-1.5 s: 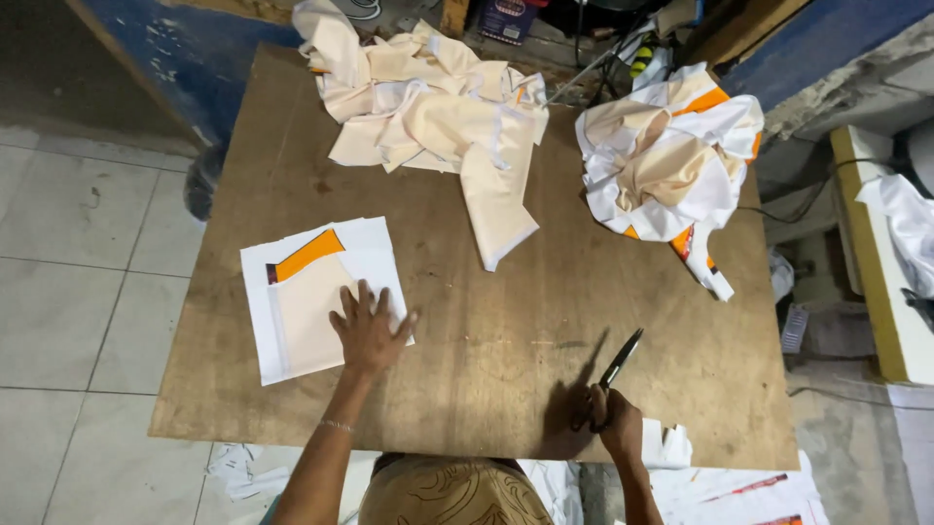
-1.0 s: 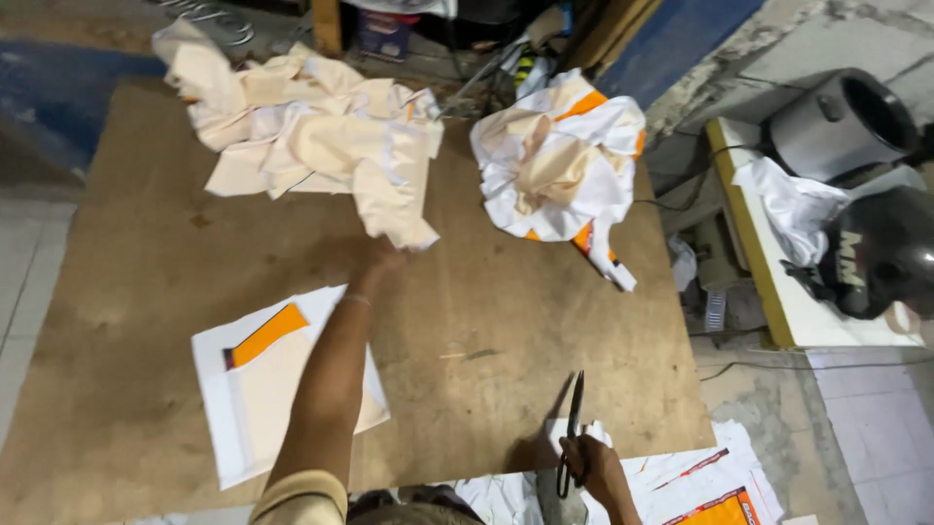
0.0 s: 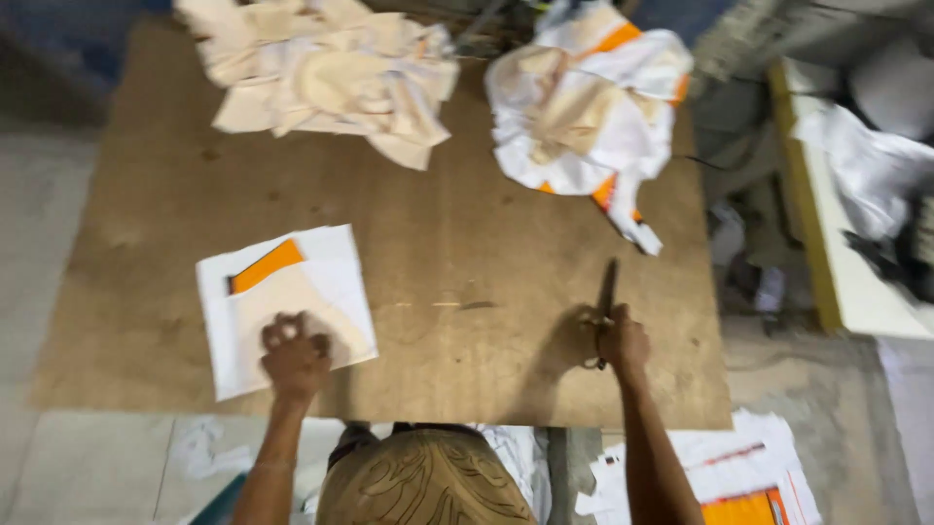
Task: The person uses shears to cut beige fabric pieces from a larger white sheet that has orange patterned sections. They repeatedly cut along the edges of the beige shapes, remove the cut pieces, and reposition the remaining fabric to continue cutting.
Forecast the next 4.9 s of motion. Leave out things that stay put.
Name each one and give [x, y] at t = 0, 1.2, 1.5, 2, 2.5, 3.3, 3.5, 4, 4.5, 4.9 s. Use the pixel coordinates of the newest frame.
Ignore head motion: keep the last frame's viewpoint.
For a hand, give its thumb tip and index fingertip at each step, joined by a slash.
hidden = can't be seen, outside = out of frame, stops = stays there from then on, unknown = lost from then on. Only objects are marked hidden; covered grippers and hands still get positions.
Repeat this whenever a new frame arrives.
black-handled shears: [604, 316] [582, 315] stops
white sheet with beige and orange print: [286, 309] [350, 318] [349, 319] [351, 320] [350, 319] [350, 320] [352, 317] [358, 315] [353, 309] [353, 307]
left hand: [331, 340]/[304, 315] [289, 297]/[294, 287] [287, 294]/[291, 290] [283, 294]/[287, 295] [283, 294]/[286, 295] [285, 293]/[289, 294] [285, 287]/[289, 288] [293, 269]/[294, 270] [321, 360]/[321, 338] [334, 385]/[322, 337]
right hand: [601, 331]/[613, 320] [427, 300]/[426, 291] [423, 291]/[428, 291] [426, 292]/[429, 292] [416, 294]/[419, 292] [417, 289]/[414, 289] [422, 289]/[420, 288] [426, 268]/[428, 265] [392, 332]/[401, 311] [391, 360]/[398, 324]

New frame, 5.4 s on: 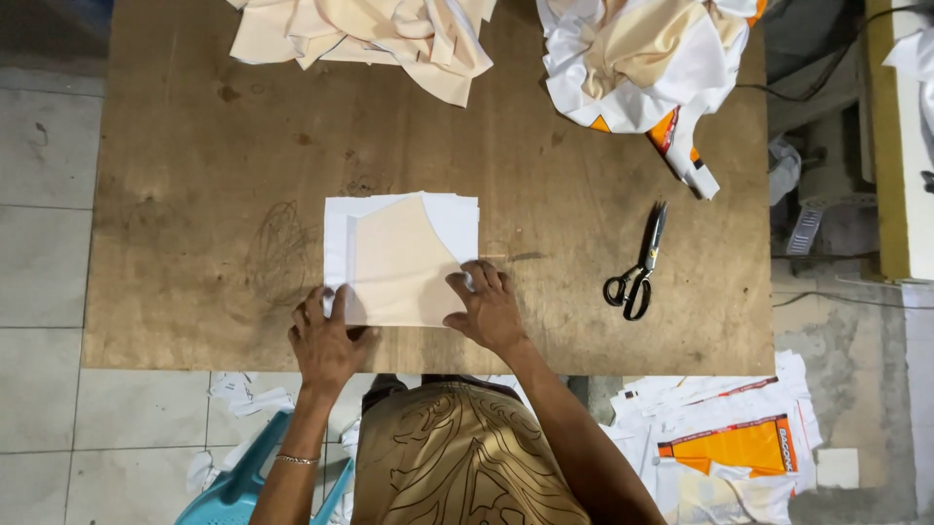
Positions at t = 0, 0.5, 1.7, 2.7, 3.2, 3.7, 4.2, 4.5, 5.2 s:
black-handled shears: [642, 267] [648, 267] [421, 424] [324, 377] [321, 346] [324, 313] [316, 283] [324, 277] [431, 308]
white sheet with beige and orange print: [401, 261] [403, 264] [403, 264] [391, 263] [386, 264] [385, 263] [383, 266] [383, 264] [405, 266]
narrow white fabric strip: hidden hidden hidden hidden hidden hidden [330, 268] [332, 267] [297, 282]
left hand: [369, 329]/[343, 290] [354, 320]/[335, 286] [329, 320]/[284, 279] [323, 323]/[277, 287] [322, 322]/[275, 286] [324, 323]/[279, 287] [325, 322]/[277, 286] [327, 323]/[281, 286] [317, 309]/[302, 269]
right hand: [447, 322]/[452, 282] [589, 293]/[602, 280] [418, 437]/[416, 431] [315, 396]/[332, 399] [314, 354]/[333, 370] [325, 316]/[339, 338] [313, 271]/[332, 301] [321, 267]/[339, 292] [433, 337]/[445, 326]

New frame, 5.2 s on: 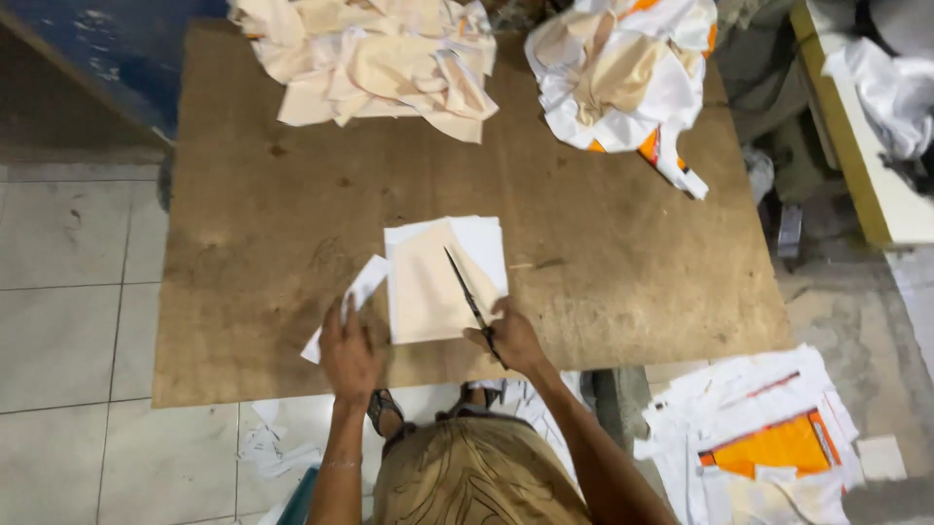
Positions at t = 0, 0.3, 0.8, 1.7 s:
black-handled shears: [476, 309] [561, 354] [519, 367] [524, 346]
left hand: [366, 329]/[352, 292] [487, 308]/[476, 270] stops
right hand: [479, 339]/[487, 329] [556, 382]/[566, 370] [507, 398]/[525, 392] [510, 381]/[536, 376]

